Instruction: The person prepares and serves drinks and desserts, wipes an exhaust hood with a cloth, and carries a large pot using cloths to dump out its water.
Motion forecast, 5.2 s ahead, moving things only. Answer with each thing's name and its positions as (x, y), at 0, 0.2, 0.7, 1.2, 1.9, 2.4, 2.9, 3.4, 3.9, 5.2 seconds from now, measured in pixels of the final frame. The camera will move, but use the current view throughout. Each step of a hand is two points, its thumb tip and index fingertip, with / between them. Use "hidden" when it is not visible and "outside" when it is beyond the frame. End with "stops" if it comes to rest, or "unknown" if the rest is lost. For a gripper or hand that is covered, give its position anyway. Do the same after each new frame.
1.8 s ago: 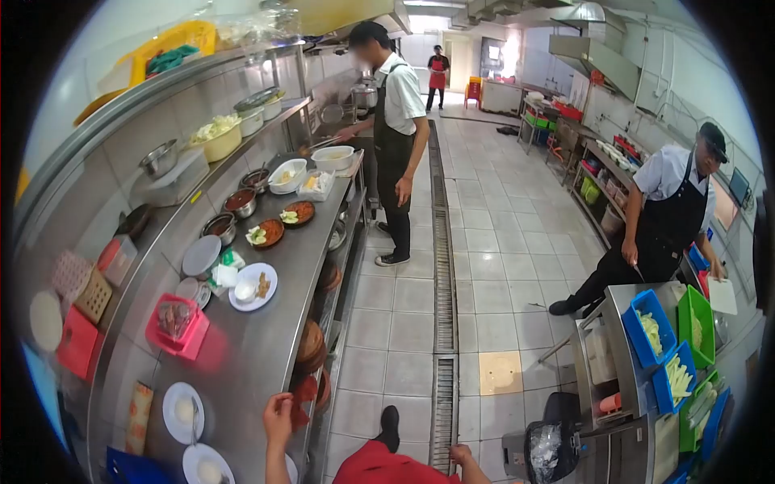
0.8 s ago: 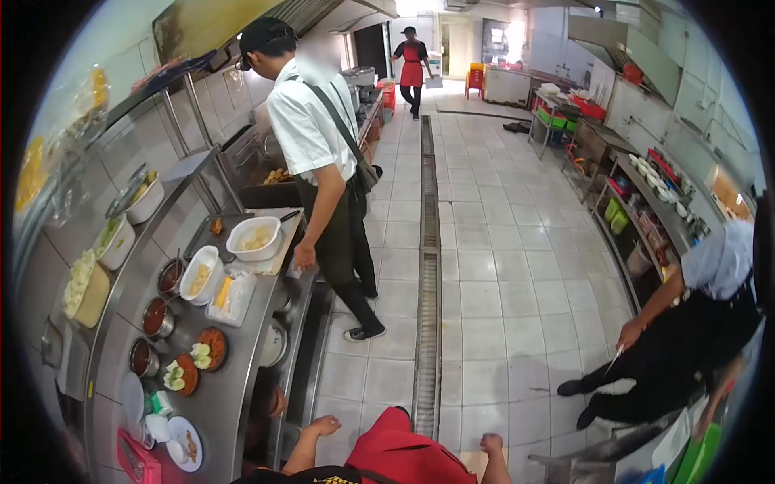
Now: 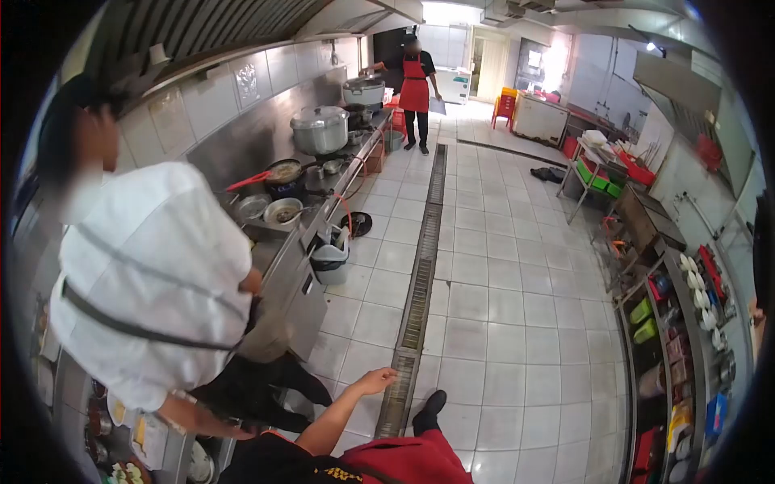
left hand: (391, 381)/(391, 376) (375, 363)/(371, 364) (391, 313)/(391, 317) (405, 198)/(402, 203) (393, 182)/(395, 186) (389, 137)/(388, 140) (402, 135)/(400, 138) (429, 112)/(428, 114) (457, 112)/(456, 114) (493, 106)/(492, 108)
right hand: (449, 482)/outside (489, 425)/(486, 431) (500, 284)/(500, 287) (491, 254)/(492, 259) (452, 169)/(453, 172) (453, 166)/(453, 171) (443, 122)/(444, 124) (462, 139)/(462, 142) (482, 127)/(482, 130) (535, 127)/(534, 129)

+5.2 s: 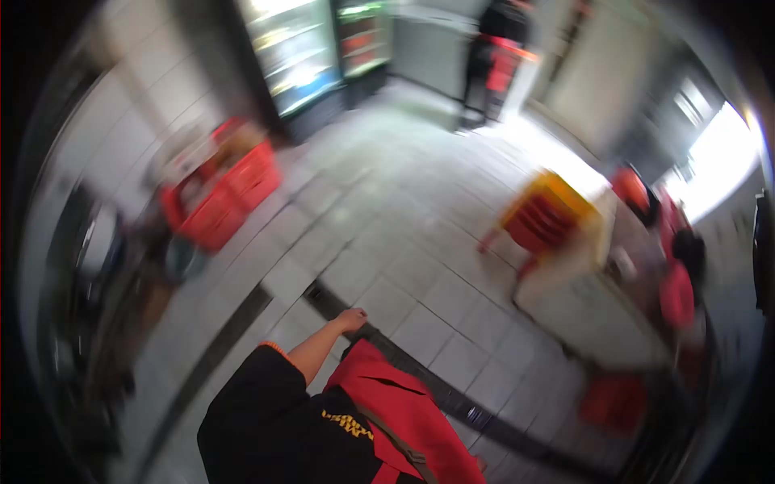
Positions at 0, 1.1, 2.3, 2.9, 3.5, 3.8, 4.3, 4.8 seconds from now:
left hand: (365, 320)/(364, 318) (186, 326)/(188, 328) unknown
right hand: (471, 441)/(469, 439) (210, 292)/(214, 294) (152, 384)/(155, 382) (156, 458)/(157, 456) outside unknown

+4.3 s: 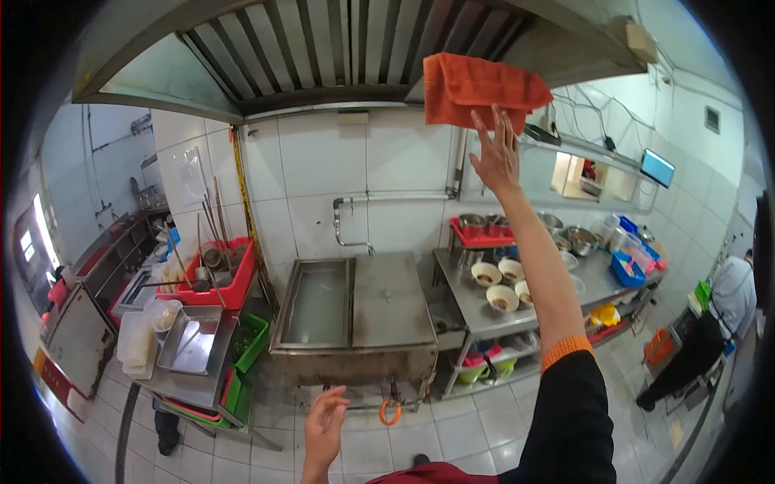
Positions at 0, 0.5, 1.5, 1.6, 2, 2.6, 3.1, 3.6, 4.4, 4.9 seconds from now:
orange cloth: (487, 87) (480, 41) (508, 25) (527, 31) (521, 141) outside hidden hidden hidden hidden
orange cloth: (472, 111) (472, 111) (472, 111) (472, 111) (462, 99) outside hidden hidden hidden hidden
left hand: (340, 407)/(344, 402) (350, 354)/(353, 354) (490, 96)/(493, 72) (486, 79)/(485, 59) (441, 137)/(435, 118) outside unknown
right hand: (483, 151)/(479, 114) (504, 35)/(508, 21) (542, 10)/(537, 1) (562, 19)/(559, 9) (509, 104)/(509, 86) outside unknown

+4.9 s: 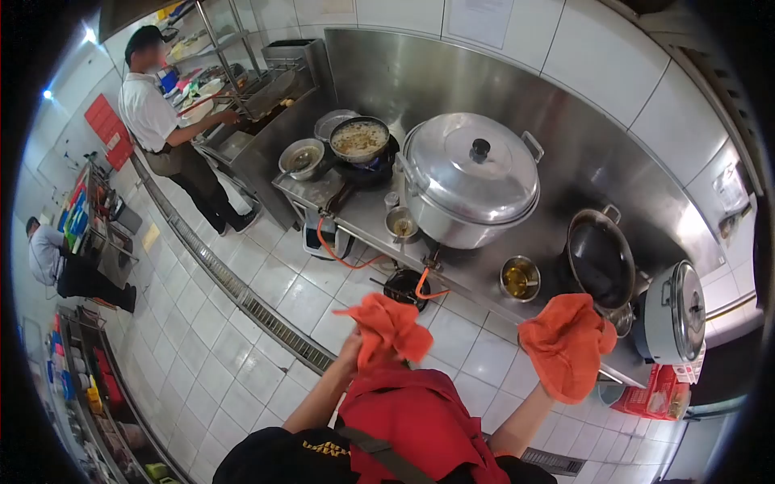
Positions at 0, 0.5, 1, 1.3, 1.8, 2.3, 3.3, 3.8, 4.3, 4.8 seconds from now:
large aluminium pot: (463, 202) (463, 202) (463, 202) (463, 202) (463, 202) (463, 202) (463, 202) (465, 191) (463, 193) (478, 206)
aluminium pot lid with black knob: (473, 166) (473, 166) (473, 166) (473, 166) (474, 159) (493, 102) (473, 152) (475, 162) (473, 161) (505, 177)
orange cloth: (567, 344) (580, 218) (537, 155) (526, 109) (473, 134) (516, 85) (532, 108) (533, 154) (533, 153) (573, 193)
orange cloth: (387, 328) (385, 192) (402, 187) (401, 187) (401, 185) (352, 190) (409, 180) (394, 184) (397, 182) (398, 167)
left hand: (372, 330)/(376, 315) (387, 189)/(380, 178) (406, 168)/(397, 176) (406, 166)/(398, 178) (397, 166)/(394, 176) (343, 173)/(352, 178) (414, 168)/(388, 165) (405, 165)/(384, 177) (405, 163)/(398, 173) (412, 147)/(411, 156)
right hand: (534, 338)/(544, 317) (587, 214)/(597, 204) (535, 133)/(530, 141) (524, 113)/(522, 115) (487, 144)/(476, 129) (512, 89)/(506, 82) (538, 103)/(534, 92) (527, 136)/(532, 145) (527, 133)/(530, 149) (578, 172)/(576, 192)

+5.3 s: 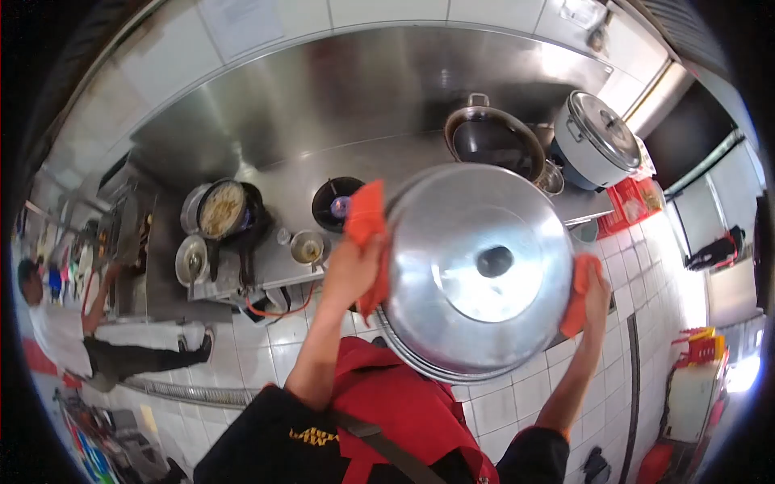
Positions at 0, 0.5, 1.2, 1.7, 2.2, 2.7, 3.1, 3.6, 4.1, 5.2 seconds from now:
large aluminium pot: (472, 278) (580, 412) (634, 463) (659, 462) (670, 455) (660, 453) (651, 447) stops
aluminium pot lid with black knob: (482, 269) (593, 414) (641, 465) (662, 462) (672, 457) (662, 453) (653, 448) (648, 444) (652, 445) hidden
orange cloth: (580, 294) (612, 447) outside outside (658, 483) (653, 476) (645, 468) (639, 465) (652, 452) hidden
orange cloth: (368, 242) (564, 361) (655, 422) (677, 429) (686, 430) (671, 429) (663, 426) (658, 425) (665, 418) (729, 369)
left hand: (378, 239)/(367, 241) (585, 369)/(581, 367) (665, 427)/(661, 425) (684, 432)/(681, 430) (691, 434)/(689, 433) (676, 432)/(674, 429) (667, 430)/(665, 427) (662, 429)/(661, 425) (670, 420)/(668, 418) (734, 371)/(735, 365)
right hand: (593, 263)/(583, 263) (628, 444)/(621, 443) outside outside outside/(661, 483) (659, 476)/(655, 476) (649, 469)/(647, 467) (644, 465)/(641, 464) (656, 449)/(656, 450) unknown

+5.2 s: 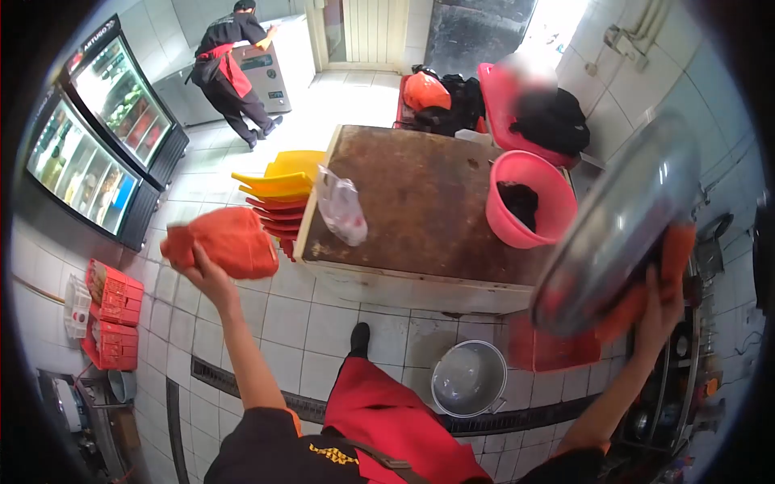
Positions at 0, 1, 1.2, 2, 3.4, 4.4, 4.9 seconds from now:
large aluminium pot: (469, 379) (469, 379) (469, 379) (469, 379) (469, 378) (471, 378) (509, 393)
aluminium pot lid with black knob: (618, 226) (406, 174) (404, 186) stops
orange cloth: (654, 278) (421, 157) (419, 175) stops
orange cloth: (226, 242) (371, 139) (381, 169) stops
left hand: (196, 244)/(177, 240) (378, 135)/(388, 120) (363, 149)/(375, 148) (439, 348)/(436, 348) (446, 352)/(443, 353) (454, 346)/(452, 353) (491, 358)/(485, 365)
right hand: (649, 272)/(657, 261) (407, 166)/(417, 146) (425, 217)/(437, 203) (482, 437)/(483, 436) (496, 409)/(496, 410) (502, 405)/(495, 406) (540, 424)/(532, 428)

